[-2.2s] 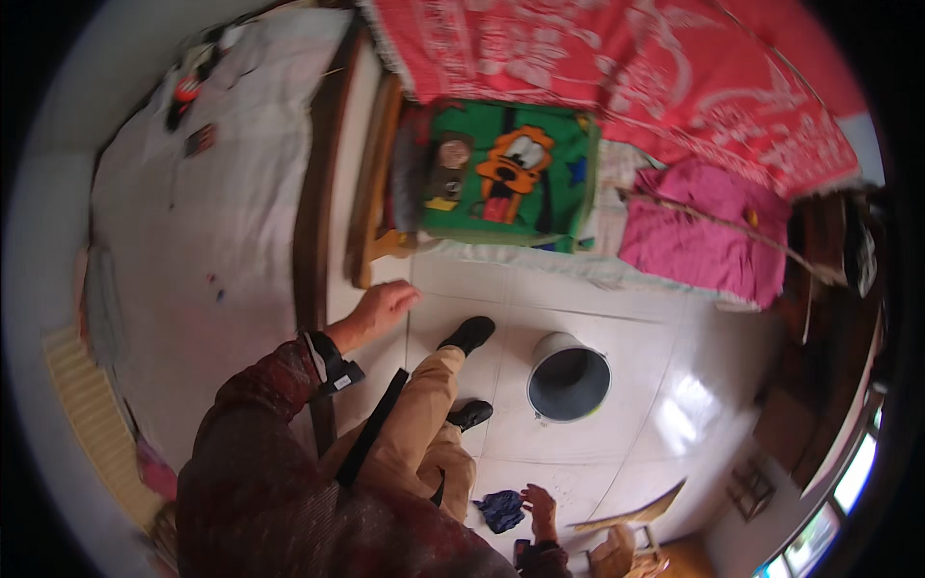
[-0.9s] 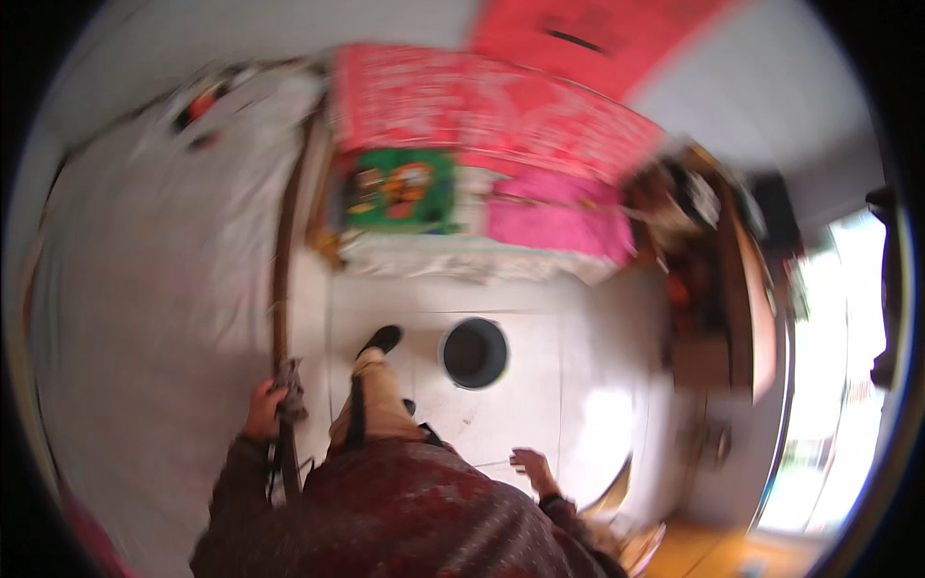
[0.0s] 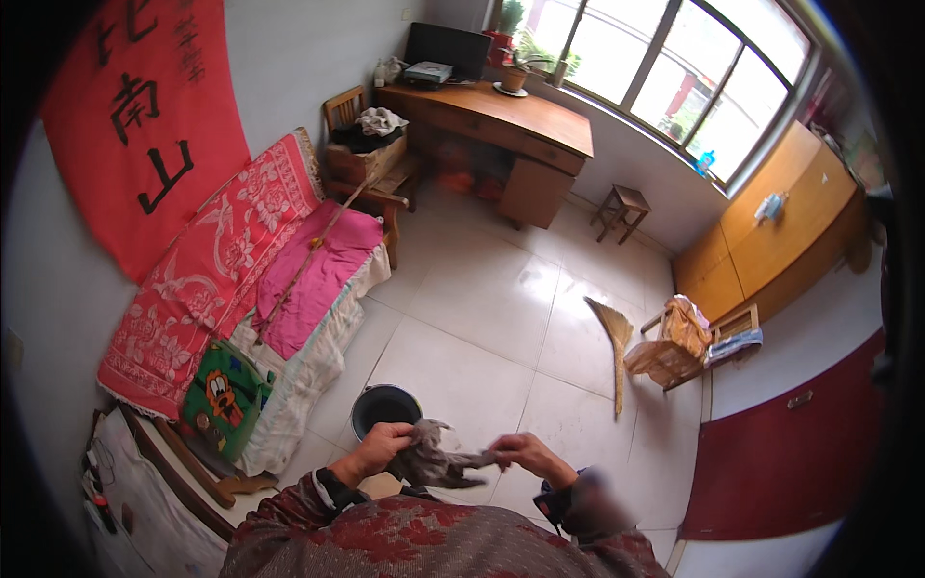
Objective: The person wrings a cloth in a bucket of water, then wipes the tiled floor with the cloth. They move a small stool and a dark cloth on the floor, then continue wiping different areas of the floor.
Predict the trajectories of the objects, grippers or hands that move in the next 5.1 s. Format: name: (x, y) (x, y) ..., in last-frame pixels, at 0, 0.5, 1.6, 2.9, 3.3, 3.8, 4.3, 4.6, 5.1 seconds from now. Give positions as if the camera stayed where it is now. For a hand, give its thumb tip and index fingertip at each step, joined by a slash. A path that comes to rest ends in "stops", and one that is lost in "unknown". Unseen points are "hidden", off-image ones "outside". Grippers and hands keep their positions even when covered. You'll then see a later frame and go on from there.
grey-brown rag: (438, 461) (468, 422) (517, 342) (500, 380) (535, 363) (521, 370) (535, 365) (537, 362) (521, 347)
left hand: (415, 436)/(427, 433) (419, 398)/(430, 387) (513, 347)/(508, 336) (513, 362)/(522, 335) (516, 368)/(519, 359) (508, 353)/(512, 347) (482, 354)/(484, 342) (504, 352)/(510, 331) (524, 336)/(526, 317)
right hand: (496, 455)/(491, 455) (551, 440)/(547, 434) (527, 338)/(512, 335) (512, 375)/(484, 351) (552, 362)/(547, 361) (564, 388)/(557, 382) (578, 367)/(575, 373) (576, 369)/(574, 360) (539, 358)/(523, 354)

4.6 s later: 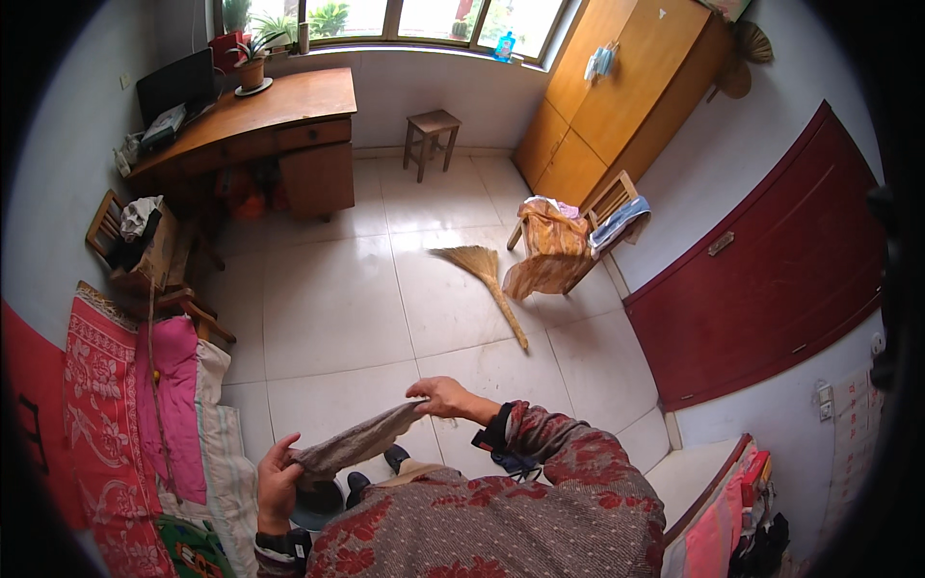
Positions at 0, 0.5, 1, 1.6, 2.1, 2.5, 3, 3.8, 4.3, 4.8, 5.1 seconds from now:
grey-brown rag: (354, 442) (315, 459) (337, 455) (363, 463) (328, 517) (304, 515) (324, 506) (317, 503) (328, 503) (316, 511) (325, 502)
left hand: (305, 468)/(300, 437) (308, 450)/(299, 424) (332, 474)/(334, 467) (357, 509)/(354, 503) (313, 548)/(310, 545) (323, 551)/(322, 548) (315, 516)/(318, 516) (311, 513)/(323, 507) stops
right hand: (410, 412)/(407, 396) (341, 458)/(328, 455) (341, 458)/(343, 447) (409, 430)/(410, 433) (340, 477)/(337, 479) (341, 491)/(335, 490) (329, 490)/(325, 486) (321, 510)/(324, 506) (320, 483)/(329, 481) (317, 517)/(326, 514) (319, 486)/(325, 483)

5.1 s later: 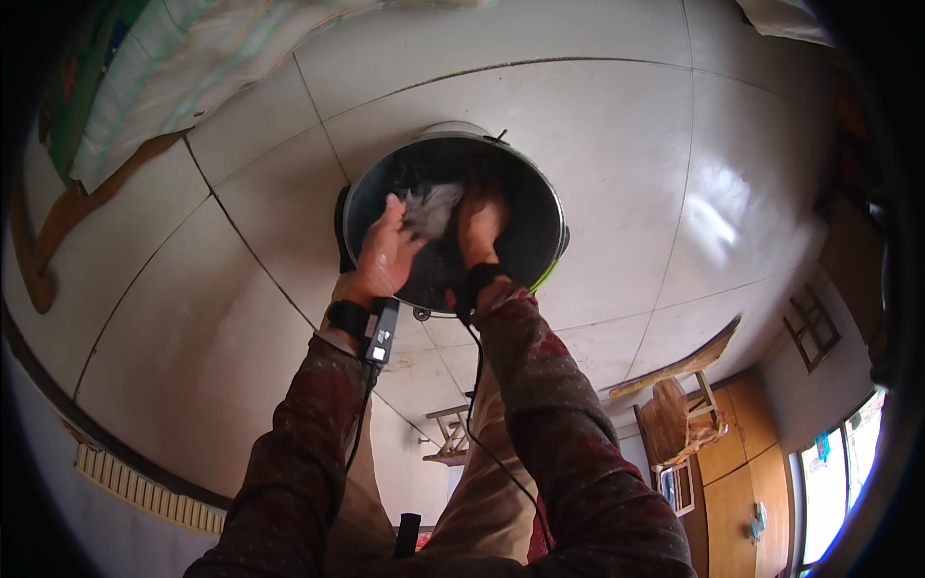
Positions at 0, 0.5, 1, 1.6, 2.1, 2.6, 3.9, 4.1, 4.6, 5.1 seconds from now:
grey-brown rag: (434, 208) (415, 218) (426, 217) (444, 199) (412, 210) (427, 207) (440, 224) (437, 208) (424, 200) (415, 210)
left hand: (394, 196)/(419, 196) (395, 229)/(417, 231) (397, 199)/(391, 203) (406, 196)/(402, 192) (411, 212)/(428, 209) (396, 191)/(397, 197) (431, 204)/(439, 197) (416, 200)/(416, 195) (408, 208)/(423, 204) (411, 200)/(395, 200)
right hand: (471, 178)/(477, 182) (394, 245)/(411, 246) (447, 193)/(445, 191) (481, 183)/(502, 177) (428, 222)/(432, 234) (434, 192)/(445, 184) (459, 192)/(461, 207) (475, 183)/(492, 172) (419, 209)/(423, 225) (412, 219)/(413, 208)

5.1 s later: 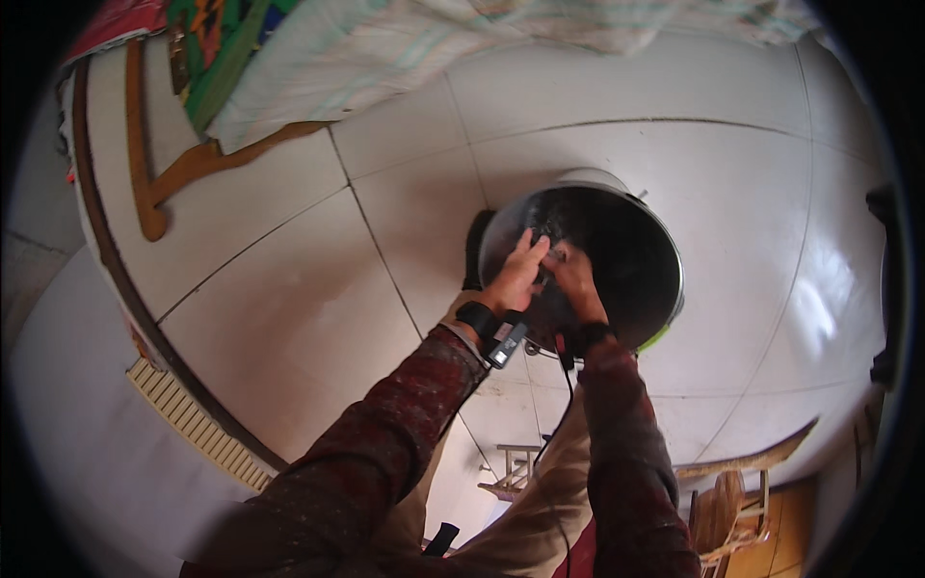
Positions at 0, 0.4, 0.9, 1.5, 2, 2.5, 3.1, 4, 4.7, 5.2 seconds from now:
grey-brown rag: (546, 249) (564, 261) (567, 253) (555, 250) (583, 248) (579, 281) (563, 281) (567, 333) (567, 448) outside
left hand: (545, 238)/(529, 234) (558, 243)/(570, 249) (545, 250)/(548, 228) (548, 227)/(554, 224) (560, 241)/(563, 243) (575, 262)/(582, 273) (545, 281)/(552, 284) (590, 365)/(584, 350) (525, 465)/(571, 432) outside
right hand: (542, 256)/(544, 245) (582, 240)/(585, 250) (602, 255)/(592, 256) (550, 273)/(555, 280) (612, 233)/(617, 243) (595, 264)/(587, 258) (572, 286)/(571, 286) (573, 318)/(560, 313) (543, 462)/(618, 433) outside

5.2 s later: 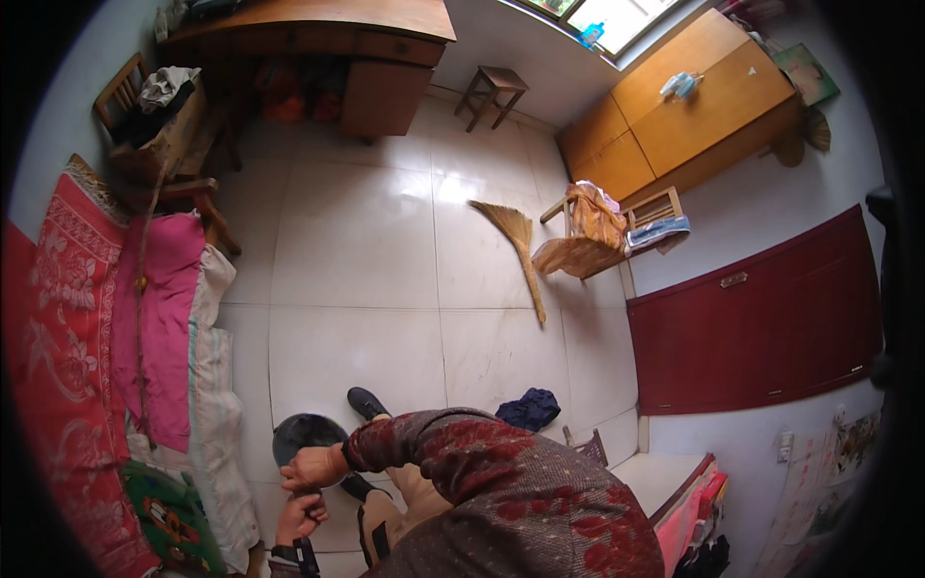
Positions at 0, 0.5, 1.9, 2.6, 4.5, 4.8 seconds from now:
grey-brown rag: (302, 491) (303, 497) (294, 500) (291, 500) (365, 496) (354, 474)
left hand: (315, 499)/(314, 495) (319, 501)/(312, 497) (315, 504)/(309, 500) (304, 497)/(292, 496) (337, 496)/(350, 487) (326, 481)/(338, 472)
right hand: (307, 489)/(295, 486) (308, 498)/(304, 492) (304, 501)/(298, 493) (298, 502)/(301, 496) (371, 485)/(348, 468) (383, 449)/(367, 432)

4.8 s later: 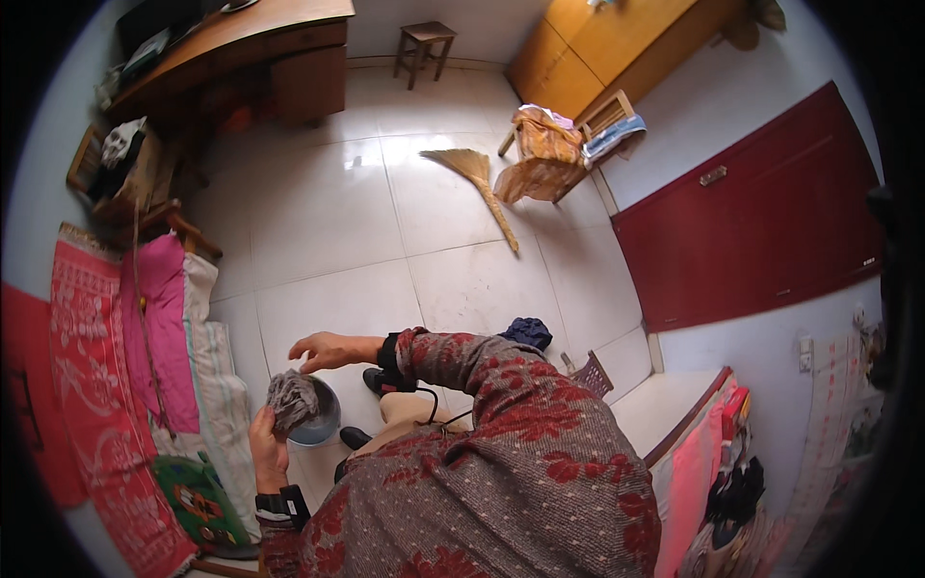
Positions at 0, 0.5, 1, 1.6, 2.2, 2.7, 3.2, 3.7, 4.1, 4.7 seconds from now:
grey-brown rag: (292, 400) (263, 399) (295, 349) (346, 298) (461, 261) (515, 266) (519, 288) (502, 288) (487, 286) (487, 287)
small folding stool with purple woven seat: (587, 379) (587, 379) (587, 379) (587, 379) (587, 379) (587, 379) (570, 399) (542, 437) (537, 445) (537, 445)
dark navy cloth: (526, 335) (526, 335) (526, 335) (526, 335) (526, 335) (526, 335) (526, 335) (526, 335) (526, 340) (590, 354)
left hand: (268, 407)/(280, 400) (242, 403)/(250, 394) (273, 344)/(285, 340) (331, 282)/(338, 285) (459, 240)/(459, 250) (519, 249)/(515, 257) (525, 274)/(520, 282) (507, 275)/(501, 282) (491, 272)/(487, 281) (489, 272)/(487, 279)
right hand: (309, 373)/(300, 361) (471, 363)/(475, 364) (523, 460)/(522, 464) (554, 463)/(552, 465) (576, 451)/(569, 456) (573, 405)/(559, 411) (556, 418)/(552, 416) (525, 436)/(518, 438) (528, 340)/(533, 341) (601, 389)/(595, 383)

